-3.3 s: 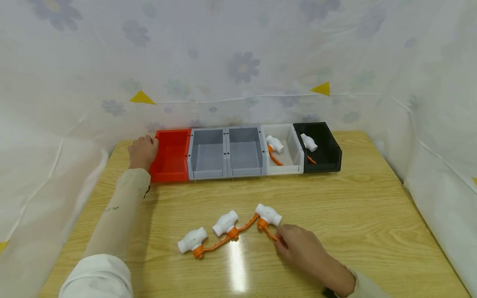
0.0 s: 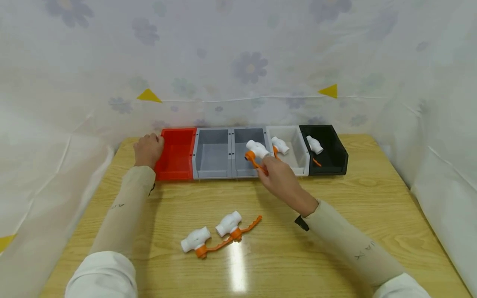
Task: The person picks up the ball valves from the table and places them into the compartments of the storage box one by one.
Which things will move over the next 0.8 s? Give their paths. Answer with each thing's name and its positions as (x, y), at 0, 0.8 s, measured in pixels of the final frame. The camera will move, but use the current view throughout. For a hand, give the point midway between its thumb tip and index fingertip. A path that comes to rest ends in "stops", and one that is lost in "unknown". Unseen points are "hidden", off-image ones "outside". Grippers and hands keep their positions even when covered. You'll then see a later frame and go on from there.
white ball valve with orange handle: (256, 151) (249, 145)
right hand: (264, 171) (255, 162)

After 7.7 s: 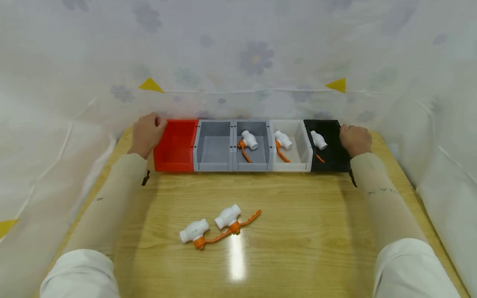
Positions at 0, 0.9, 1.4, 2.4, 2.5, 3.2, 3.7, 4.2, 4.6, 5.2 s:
white ball valve with orange handle: (230, 219) (230, 213) (229, 215) (243, 206) (243, 206) (245, 203) (246, 204) (245, 206) (231, 179) (212, 142)
left hand: (163, 124) (253, 229) (260, 227) (248, 233) (245, 229) (234, 214) (234, 215) (233, 216) (220, 193) (202, 157)

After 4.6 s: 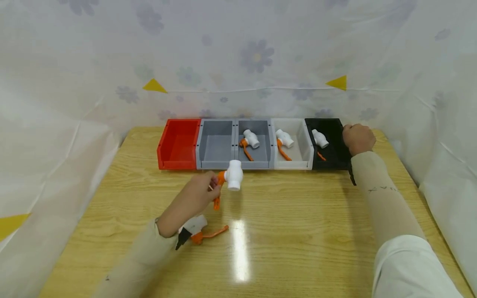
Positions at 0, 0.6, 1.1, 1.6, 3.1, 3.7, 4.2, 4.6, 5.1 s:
white ball valve with orange handle: (233, 176) (214, 141) (218, 136) (219, 143) (218, 139) stops
left hand: (221, 190) (204, 155) (213, 145) (216, 145) (217, 144) (218, 146) (217, 150) (220, 177) (213, 217)

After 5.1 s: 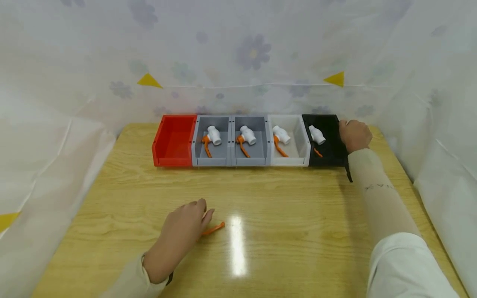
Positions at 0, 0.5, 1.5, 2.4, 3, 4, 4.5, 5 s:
white ball valve with orange handle: (192, 225) (193, 224) (192, 222) (188, 206) (187, 206) (186, 202) (173, 173) (162, 143)
left hand: (209, 215) (195, 222) (194, 233) (187, 221) (180, 219) (179, 209) (166, 181) (153, 152)

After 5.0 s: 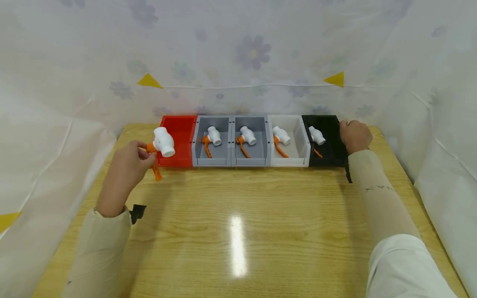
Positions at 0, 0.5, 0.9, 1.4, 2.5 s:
white ball valve with orange handle: (162, 143) (170, 129) (177, 132) (178, 135) (180, 136)
left hand: (153, 153) (163, 141) (171, 141) (173, 140) (177, 140)

